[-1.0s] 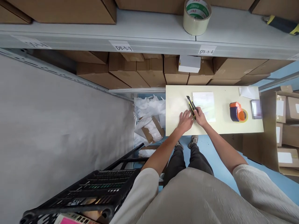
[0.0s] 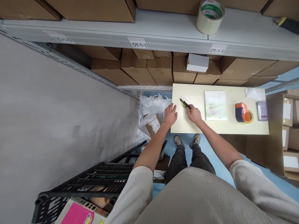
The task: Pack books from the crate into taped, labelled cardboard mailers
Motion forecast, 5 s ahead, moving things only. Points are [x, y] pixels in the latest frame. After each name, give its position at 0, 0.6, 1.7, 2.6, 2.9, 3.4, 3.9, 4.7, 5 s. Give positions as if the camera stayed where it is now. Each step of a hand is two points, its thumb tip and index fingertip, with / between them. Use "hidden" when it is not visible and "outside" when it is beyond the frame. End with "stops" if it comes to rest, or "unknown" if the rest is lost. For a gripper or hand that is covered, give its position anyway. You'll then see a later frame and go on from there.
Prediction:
black and yellow utility knife: [186, 106] [188, 118] [202, 121] [285, 44] [276, 39] [284, 39] stops
left hand: [177, 112]/[177, 105] [176, 114]/[178, 107] [174, 119]/[177, 108] [176, 118]/[176, 107] [177, 118]/[176, 107] [176, 119]/[177, 108] [173, 116]/[173, 106] [206, 120]/[207, 110] [209, 120]/[209, 110]
right hand: [188, 108]/[188, 107] [189, 122]/[189, 120] [203, 125]/[201, 124] [288, 51]/[286, 45] [281, 44]/[278, 38] [235, 95]/[228, 92] [217, 113]/[218, 108] [221, 108]/[222, 104] [225, 103]/[227, 99]

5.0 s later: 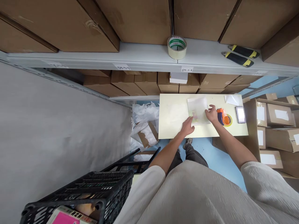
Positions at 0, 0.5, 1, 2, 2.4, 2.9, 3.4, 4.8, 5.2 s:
thin white book with pastel cover: [198, 110] [182, 111] [180, 113] [170, 107] [169, 107] [168, 107] [174, 111] stops
left hand: [193, 126]/[193, 117] [175, 112]/[177, 115] [173, 118]/[171, 116] [162, 112]/[160, 109] [160, 112]/[158, 107] [166, 119]/[164, 113] [169, 139]/[167, 134] outside outside
right hand: [205, 109]/[208, 106] [191, 113]/[190, 113] [190, 116]/[190, 113] [178, 110]/[178, 111] [180, 111]/[179, 110] [187, 114]/[185, 113] [189, 125]/[187, 124] outside outside

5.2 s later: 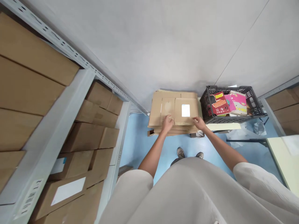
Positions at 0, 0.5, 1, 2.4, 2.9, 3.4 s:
brown cardboard box with white label: hidden hidden hidden [177, 106] [189, 105] [229, 109]
left hand: [171, 120]/[171, 115] [167, 120]/[164, 115] [164, 118]/[160, 112] [184, 119]/[183, 112] [182, 113]/[182, 107] [191, 108]/[191, 106]
right hand: [194, 121]/[192, 119] [192, 120]/[193, 117] [194, 120]/[195, 116] [194, 111]/[193, 112] [209, 107]/[208, 108] [264, 118]/[260, 120]

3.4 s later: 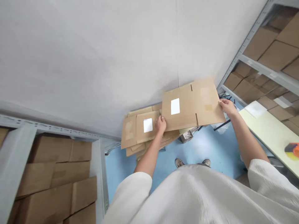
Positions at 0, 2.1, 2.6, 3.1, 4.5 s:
brown cardboard box with white label: [192, 105] [274, 116] [263, 120] [259, 121] [258, 122]
left hand: [163, 118]/[162, 116] [255, 104]/[255, 101] [252, 108]/[250, 105] [247, 108]/[246, 105] [250, 112]/[252, 112]
right hand: [217, 102]/[217, 104] [298, 132]/outside [280, 134]/[280, 135] unknown

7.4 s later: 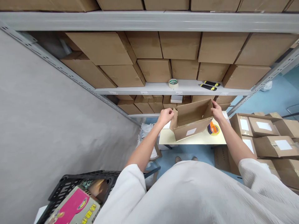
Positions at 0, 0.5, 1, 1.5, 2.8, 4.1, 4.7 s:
brown cardboard box with white label: [192, 119] [195, 119] [194, 118] [194, 119] [195, 120] [195, 124] [197, 126]
left hand: [171, 113]/[174, 115] [176, 110]/[176, 111] [175, 124]/[179, 117] [180, 124]/[179, 117] [183, 122]/[182, 115] [183, 128]/[181, 120] [185, 129]/[184, 121]
right hand: [209, 109]/[211, 99] [211, 114]/[209, 105] [212, 112]/[206, 114] [215, 110]/[207, 115] [209, 118]/[208, 111] [209, 123]/[207, 115] [211, 127]/[210, 119]

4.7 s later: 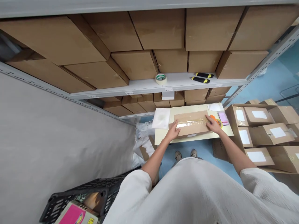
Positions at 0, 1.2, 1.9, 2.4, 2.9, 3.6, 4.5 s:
orange and blue tape dispenser: [215, 121] [218, 115] [221, 112] [210, 109] [203, 114] [195, 118] [195, 117]
left hand: [180, 128]/[178, 119] [189, 129]/[188, 121] [189, 129]/[187, 121] [189, 129]/[188, 121] [189, 130]/[188, 122] [185, 124]/[186, 120] [185, 119]/[185, 122]
right hand: [207, 123]/[205, 115] [211, 124]/[214, 124] [216, 121]/[217, 122] [207, 117]/[201, 117] unknown

